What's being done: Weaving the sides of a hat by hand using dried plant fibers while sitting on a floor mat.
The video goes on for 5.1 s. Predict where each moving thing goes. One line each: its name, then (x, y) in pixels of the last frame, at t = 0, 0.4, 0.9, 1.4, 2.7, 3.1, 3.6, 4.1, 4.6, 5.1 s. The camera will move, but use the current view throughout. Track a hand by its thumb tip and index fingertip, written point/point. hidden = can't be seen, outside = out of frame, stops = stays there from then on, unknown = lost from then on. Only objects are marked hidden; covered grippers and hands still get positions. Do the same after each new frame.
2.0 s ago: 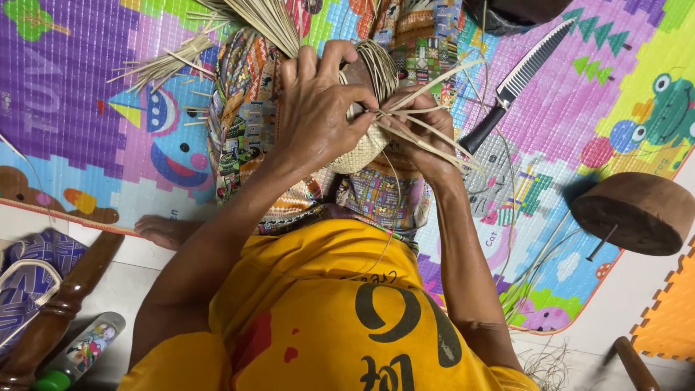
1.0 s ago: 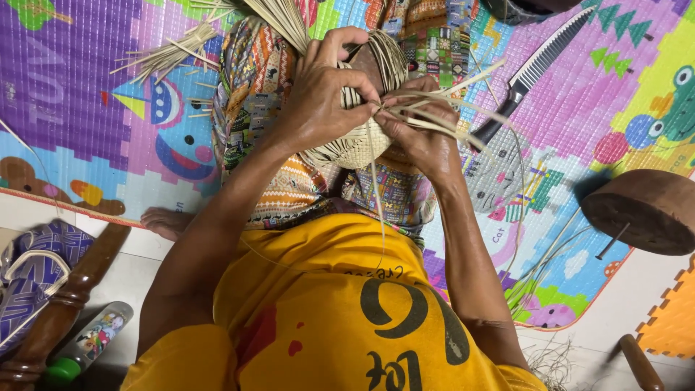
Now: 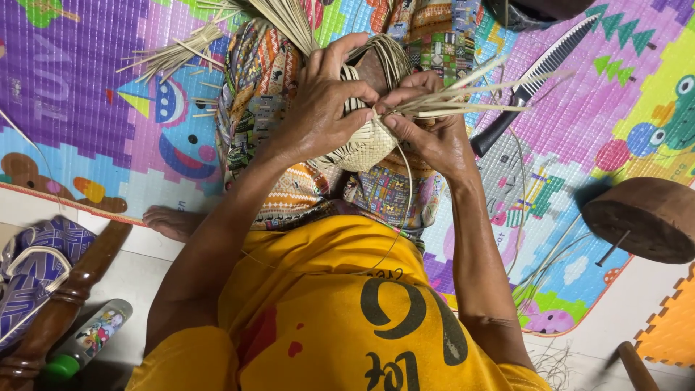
partly woven straw hat on a wooden mold: (363, 109) (361, 107) (365, 107) (366, 108) (370, 98) (372, 101) (371, 97) (369, 99) (367, 103) (365, 108)
left hand: (367, 113)/(363, 113) (372, 110)/(373, 108) (372, 109)/(375, 106) (376, 103)/(369, 103) (377, 97)/(372, 90) (380, 113)/(380, 100) (380, 112)/(375, 105) (379, 111)/(376, 86) (382, 115)/(380, 96) (374, 109)/(381, 97)
right hand: (386, 121)/(394, 91) (368, 127)/(377, 121) (393, 125)/(392, 114) (392, 102)/(387, 98) (388, 111)/(392, 100) (394, 119)/(396, 113) (395, 130)/(398, 114) (386, 97)/(404, 72) (395, 114)/(396, 105) (411, 117)/(421, 116)

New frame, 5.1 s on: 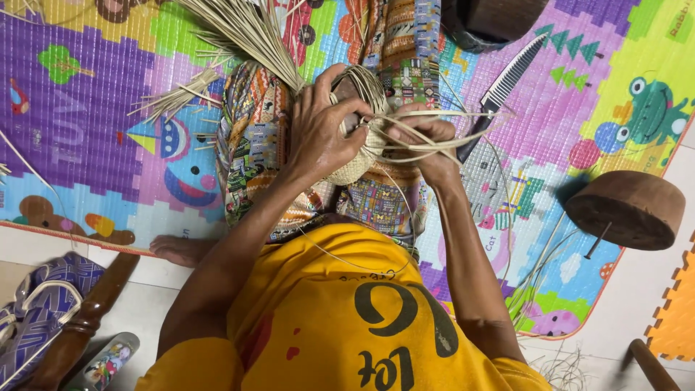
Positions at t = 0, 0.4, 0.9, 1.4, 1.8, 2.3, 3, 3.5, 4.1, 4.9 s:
left hand: (358, 129)/(363, 118) (368, 131)/(363, 121) (366, 11)/(366, 21) (363, 99)/(346, 50) (375, 186)/(387, 172) (374, 184)/(384, 172) (383, 124)/(373, 124) (380, 130)/(382, 124) (335, 159)/(330, 148) (300, 128)/(298, 132)
right hand: (390, 132)/(397, 130) (363, 172)/(375, 147) (436, 260)/(434, 266) (430, 159)/(429, 150) (377, 135)/(377, 125) (380, 129)/(379, 125) (388, 110)/(388, 111) outside (383, 127)/(375, 117) (384, 133)/(367, 127)

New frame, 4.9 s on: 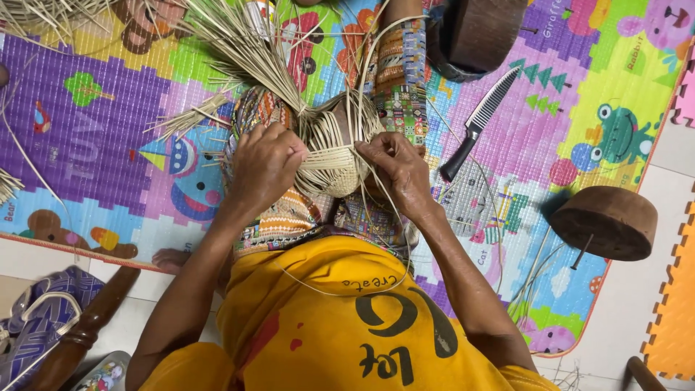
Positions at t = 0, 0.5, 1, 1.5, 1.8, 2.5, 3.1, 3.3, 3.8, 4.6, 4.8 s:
left hand: (296, 151)/(294, 156) (291, 153)/(293, 154) (230, 101)/(223, 92) (199, 154)/(201, 148) (217, 163)/(221, 156) (332, 104)/(331, 103) (353, 97)/(329, 112) (351, 101)/(331, 113) (345, 107)/(337, 91) (362, 113)/(352, 106) (365, 133)/(355, 123)
right hand: (373, 155)/(357, 149) (339, 142)/(329, 143) (296, 146)/(308, 146) (296, 144)/(308, 148) (286, 153)/(297, 156) (378, 199)/(387, 203) (372, 156)/(367, 139) (354, 140)/(366, 124) (370, 134)/(368, 126) (386, 111)/(377, 113) (392, 109)/(381, 105)

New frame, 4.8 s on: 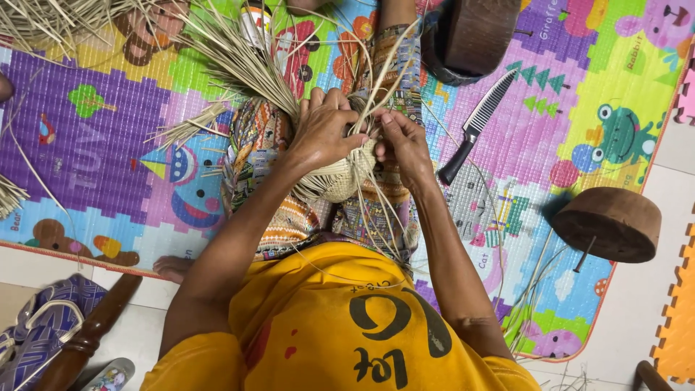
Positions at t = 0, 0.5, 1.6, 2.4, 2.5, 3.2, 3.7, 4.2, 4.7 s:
partly woven straw hat on a wooden mold: (337, 152) (342, 157) (340, 153) (340, 154) (339, 150) (336, 168) (324, 161) (329, 164) (333, 160)
left hand: (362, 140)/(352, 130) (364, 148)/(355, 140) (365, 138)/(359, 135) (359, 117)/(347, 122) (359, 114)/(351, 125) (412, 180)/(413, 164) (451, 159)/(459, 134) (450, 359)/(502, 320) (340, 165)/(334, 143)
right hand: (388, 116)/(377, 112) (371, 142)/(377, 126) (373, 139)/(373, 124) (366, 130)/(368, 128) (368, 135)/(372, 125) (410, 104)/(387, 119) (415, 166)/(426, 99) (357, 159)/(358, 140) (351, 167)/(351, 163)

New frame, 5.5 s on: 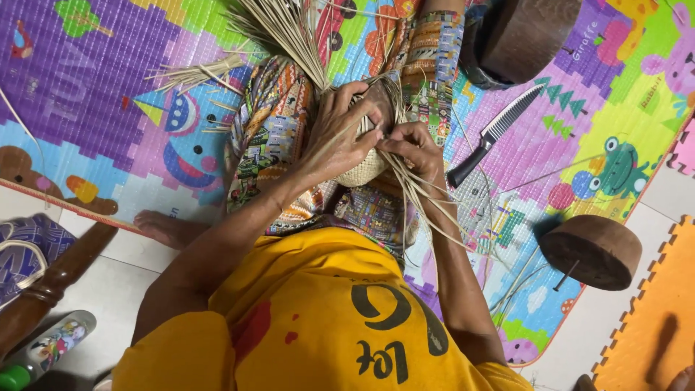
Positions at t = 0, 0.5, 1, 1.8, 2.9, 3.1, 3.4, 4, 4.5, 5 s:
partly woven straw hat on a wooden mold: (356, 133) (352, 135) (348, 135) (352, 135) (353, 136) (352, 134) (348, 141) (356, 146) (347, 148) (346, 148)
left hand: (378, 135)/(373, 122) (374, 133)/(370, 113) (367, 131)/(372, 111) (375, 128)/(368, 121) (378, 134)/(375, 124) (380, 131)/(376, 127) (393, 103)/(392, 109) (356, 58)/(351, 27) (364, 136)/(372, 131) (369, 130)/(375, 125)
right hand: (379, 159)/(382, 148) (389, 133)/(387, 129) (378, 136)/(383, 119) (388, 137)/(387, 134) (389, 136)/(396, 136) (391, 154)/(394, 151) (349, 240)/(348, 234) (436, 226)/(477, 206) (367, 158)/(375, 151) (373, 158)/(378, 151)

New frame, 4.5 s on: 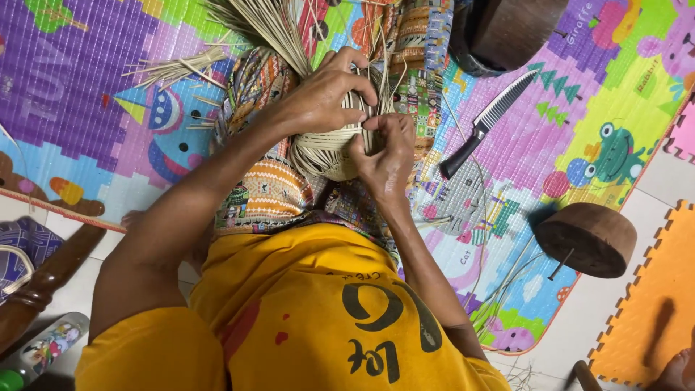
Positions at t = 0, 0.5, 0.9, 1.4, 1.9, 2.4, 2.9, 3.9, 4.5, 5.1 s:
left hand: (357, 115)/(364, 110) (361, 108)/(367, 103) (366, 97)/(358, 68) (374, 89)/(365, 88) (377, 79)/(370, 81) (374, 77)/(368, 80) (352, 78)/(348, 47) (374, 168)/(381, 159) (375, 119)/(382, 122) (388, 117)/(385, 122)
right hand: (359, 137)/(367, 130) (366, 137)/(371, 129) (363, 134)/(373, 127) (357, 169)/(378, 165) (364, 143)/(385, 136) (374, 139)/(385, 133) (369, 154)/(394, 141) (376, 124)/(384, 118) (390, 121)/(392, 116) (397, 101)/(396, 111)

